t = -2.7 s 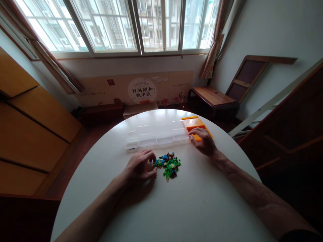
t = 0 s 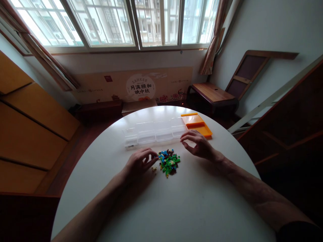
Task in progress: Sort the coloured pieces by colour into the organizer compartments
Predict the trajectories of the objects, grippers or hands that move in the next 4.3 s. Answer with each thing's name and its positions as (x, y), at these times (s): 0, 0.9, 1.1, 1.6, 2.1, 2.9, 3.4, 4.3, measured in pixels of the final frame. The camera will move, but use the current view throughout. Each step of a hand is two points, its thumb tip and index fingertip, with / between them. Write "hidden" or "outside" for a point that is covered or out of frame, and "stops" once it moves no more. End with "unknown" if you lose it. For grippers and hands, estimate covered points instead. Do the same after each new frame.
small blue piece: hidden (167, 160) (167, 159) (192, 130) (191, 132) (189, 131) hidden hidden
left hand: (158, 158)/(157, 160) (165, 162)/(165, 164) (165, 162)/(165, 163) (147, 159)/(150, 156) (151, 160)/(153, 157) (151, 156)/(153, 155) (152, 155)/(153, 157) (152, 157)/(152, 158)
right hand: (183, 143)/(181, 144) (170, 166)/(168, 161) (170, 164)/(169, 162) (193, 131)/(194, 132) (192, 132)/(193, 133) (190, 134)/(188, 134) stops

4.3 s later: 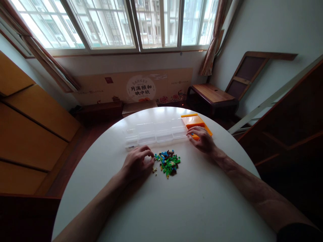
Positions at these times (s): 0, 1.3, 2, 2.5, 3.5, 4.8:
small blue piece: hidden hidden (169, 156) (169, 155) (193, 131) hidden
left hand: (153, 157)/(153, 159) (166, 158)/(167, 159) (167, 160)/(168, 159) (165, 157)/(167, 157) (154, 156)/(156, 156) (166, 158)/(164, 157)
right hand: (189, 135)/(187, 136) (170, 159)/(170, 159) (171, 159)/(170, 158) (172, 157)/(171, 157) (193, 131)/(194, 133) (171, 160)/(169, 157)

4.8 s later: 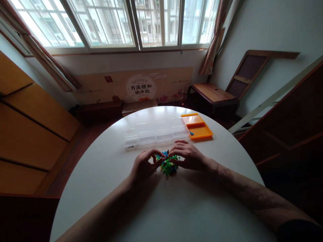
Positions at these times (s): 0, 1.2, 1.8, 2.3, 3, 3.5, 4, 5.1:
small blue piece: (168, 157) (192, 131) (191, 132) hidden hidden hidden hidden hidden
small blue piece: hidden hidden hidden hidden (169, 157) (172, 154) (192, 130) (191, 131)
left hand: (165, 159)/(163, 158) (151, 156)/(154, 154) (155, 157)/(156, 156) (159, 155)/(159, 155) (167, 161)/(167, 160) (165, 158)/(167, 156) (155, 158)/(158, 156) (158, 160)/(157, 160)
right hand: (170, 161)/(169, 159) (191, 132)/(192, 132) (191, 132)/(191, 133) (174, 153)/(171, 153) (171, 160)/(170, 158) (174, 155)/(173, 156) (192, 130)/(193, 132) (190, 132)/(191, 133)

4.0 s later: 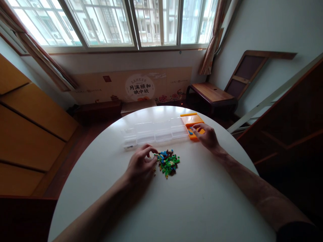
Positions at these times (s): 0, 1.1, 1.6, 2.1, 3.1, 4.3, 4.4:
small blue piece: hidden hidden hidden (167, 157) (185, 136) (190, 132) (190, 132)
left hand: (155, 157)/(158, 155) (158, 159)/(157, 158) (160, 154)/(160, 155) (165, 158)/(165, 159) (160, 161)/(161, 160) (160, 160)/(162, 160) (160, 158)/(161, 158)
right hand: (192, 129)/(193, 130) (190, 130)/(191, 131) (176, 149)/(174, 149) (170, 159)/(168, 158) (187, 136)/(187, 138) (190, 132)/(190, 134) (187, 135)/(187, 137)

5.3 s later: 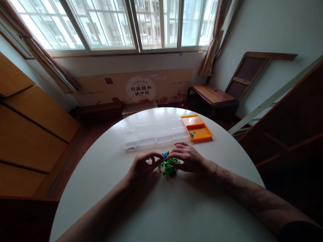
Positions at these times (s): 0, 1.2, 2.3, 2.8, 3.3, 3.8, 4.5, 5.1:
small blue piece: (166, 159) (178, 144) (191, 137) hidden hidden hidden hidden hidden
small blue piece: hidden hidden hidden hidden hidden (169, 160) (192, 134) (192, 133)
right hand: (169, 163)/(167, 160) (180, 146)/(180, 147) (189, 136)/(188, 137) (182, 146)/(180, 147) (173, 158)/(171, 157) (169, 163)/(169, 161) (191, 133)/(193, 134) (192, 132)/(192, 134)

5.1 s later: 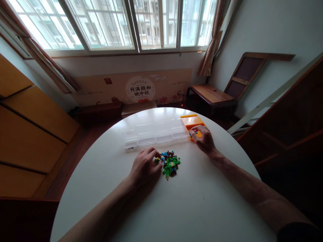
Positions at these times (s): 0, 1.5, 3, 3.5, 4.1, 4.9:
small blue piece: hidden (169, 158) (191, 132) stops
left hand: (159, 161)/(159, 160) (166, 161)/(166, 161) (161, 156)/(162, 157) (161, 156)/(163, 156) (165, 157)/(166, 157) (168, 160)/(166, 159)
right hand: (192, 131)/(192, 132) (171, 160)/(170, 159) (190, 133)/(191, 134) (189, 134)/(189, 136) (172, 158)/(170, 155) (170, 159)/(170, 158)

